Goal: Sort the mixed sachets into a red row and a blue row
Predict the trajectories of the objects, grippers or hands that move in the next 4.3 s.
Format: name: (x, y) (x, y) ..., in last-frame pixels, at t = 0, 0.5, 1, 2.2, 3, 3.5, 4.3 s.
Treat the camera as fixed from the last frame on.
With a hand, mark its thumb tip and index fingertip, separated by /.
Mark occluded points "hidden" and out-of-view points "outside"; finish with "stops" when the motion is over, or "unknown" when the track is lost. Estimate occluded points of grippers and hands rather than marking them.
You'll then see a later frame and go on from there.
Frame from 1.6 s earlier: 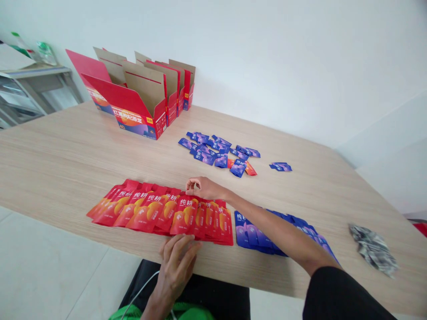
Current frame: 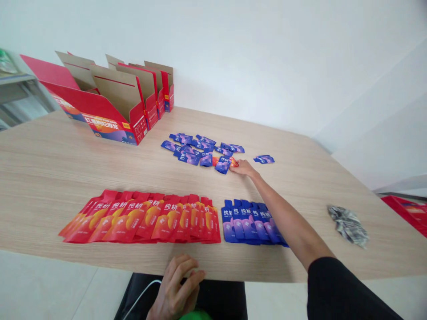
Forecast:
red sachet: (234, 164) (244, 174) (181, 264) (149, 220) (162, 231) (157, 228) (155, 221)
left hand: (191, 273)/(202, 275) (200, 280)/(213, 281) (187, 267)/(192, 249) (154, 236)/(141, 216) (155, 250)/(167, 246) (152, 257)/(163, 251) (145, 250)/(161, 238)
right hand: (230, 169)/(235, 165) (248, 181)/(248, 177) (190, 279)/(187, 234) (158, 191)/(160, 191) (151, 201)/(155, 199) (152, 205)/(156, 202) (158, 199)/(158, 199)

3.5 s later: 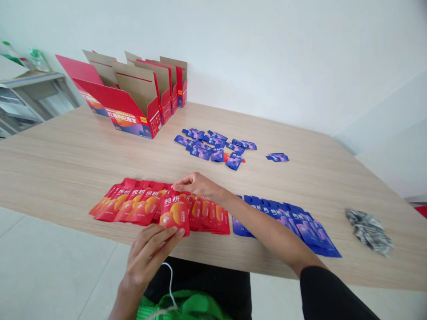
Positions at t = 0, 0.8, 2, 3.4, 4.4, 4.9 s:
red sachet: (226, 157) (226, 157) (226, 157) (257, 152) (155, 215) (152, 210)
left hand: (168, 238)/(179, 233) (162, 231)/(177, 222) (163, 238)/(172, 235) (207, 256)/(220, 255) (140, 241)/(153, 237) (145, 232)/(153, 225)
right hand: (168, 193)/(171, 191) (172, 188)/(172, 189) (179, 184)/(179, 183) (266, 148)/(265, 151) (163, 185)/(163, 191) (160, 184)/(159, 187)

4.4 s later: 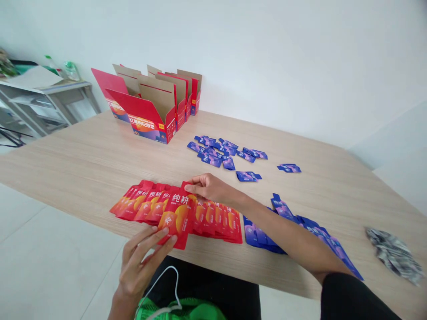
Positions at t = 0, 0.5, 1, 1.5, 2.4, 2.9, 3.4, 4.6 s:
left hand: (159, 240)/(174, 238) (162, 233)/(170, 226) (161, 232)/(168, 227) (163, 233)/(168, 228) (164, 233)/(166, 229) (164, 233)/(165, 231) (215, 283)/(233, 283) (281, 248)/(294, 241)
right hand: (182, 188)/(181, 193) (175, 187)/(174, 190) (176, 193)/(176, 193) (177, 193)/(176, 192) (177, 190)/(177, 190) (177, 188)/(178, 189) (263, 171)/(255, 172) (273, 196)/(270, 193)

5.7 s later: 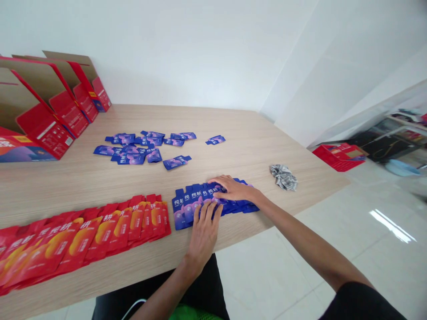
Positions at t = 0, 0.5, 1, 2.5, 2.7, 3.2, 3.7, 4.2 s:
blue sachet: (176, 163) (176, 163) (176, 163) (207, 204) (212, 212) (218, 199) (207, 202) (204, 204)
left hand: (215, 217)/(221, 206) (216, 218)/(222, 209) (218, 221)/(226, 210) (206, 231)/(196, 207) (215, 229)/(215, 219) (225, 212)/(205, 196) (211, 215)/(199, 191) (209, 214)/(202, 201)
right hand: (213, 195)/(206, 185) (219, 193)/(210, 185) (198, 170)/(195, 168) (207, 182)/(211, 178) (201, 182)/(206, 181) (214, 183)/(219, 181) (201, 192)/(206, 191) (203, 194)/(202, 189)

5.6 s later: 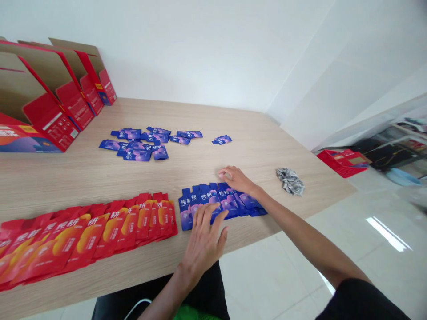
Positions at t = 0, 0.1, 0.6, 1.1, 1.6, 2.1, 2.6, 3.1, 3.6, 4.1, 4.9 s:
blue sachet: (222, 140) (222, 140) (219, 141) (235, 153) (272, 190) (270, 198) (269, 198) (269, 198) (269, 198) (269, 198) hidden
blue sachet: (160, 153) (160, 153) (160, 153) (160, 153) (160, 153) (160, 153) (160, 153) (159, 155) (173, 151) (275, 178) (265, 196)
left hand: (222, 226)/(227, 213) (225, 242)/(235, 234) (236, 260)/(238, 255) (220, 255)/(236, 251) (218, 252)/(236, 249) (217, 251)/(235, 248) (222, 260)/(237, 259) (233, 267)/(238, 260) (224, 262)/(238, 259) (224, 252)/(238, 256) (222, 252)/(236, 256)
right hand: (220, 175)/(217, 176) (223, 165)/(220, 164) (225, 143)/(218, 139) (237, 154)/(235, 149) (271, 192)/(269, 184) (267, 196)/(265, 191) (233, 168)/(230, 167) (149, 158)/(163, 155) (171, 154)/(177, 154) (275, 175)/(275, 181) (260, 195)/(266, 194)

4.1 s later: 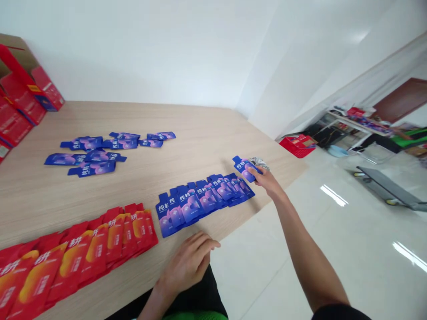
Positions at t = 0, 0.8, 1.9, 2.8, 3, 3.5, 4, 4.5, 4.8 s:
blue sachet: (246, 169) (240, 187) (233, 186) hidden hidden hidden hidden hidden hidden
blue sachet: (95, 168) (95, 168) (92, 174) (210, 174) (228, 184) (235, 187) (233, 186) (239, 188) (239, 188)
left hand: (207, 249)/(220, 249) (205, 250)/(218, 250) (221, 258)/(219, 254) (204, 251)/(215, 254) (204, 246)/(214, 253) (204, 246)/(213, 253) (204, 247)/(213, 254) (219, 261)/(218, 259) (223, 258)/(216, 264)
right hand: (246, 167)/(246, 171) (236, 187)/(241, 185) (104, 182)/(95, 174) (208, 179)/(209, 169) (227, 188)/(229, 180) (231, 191)/(233, 186) (230, 184)/(231, 179) (126, 162)/(126, 152) (98, 169)/(100, 153)

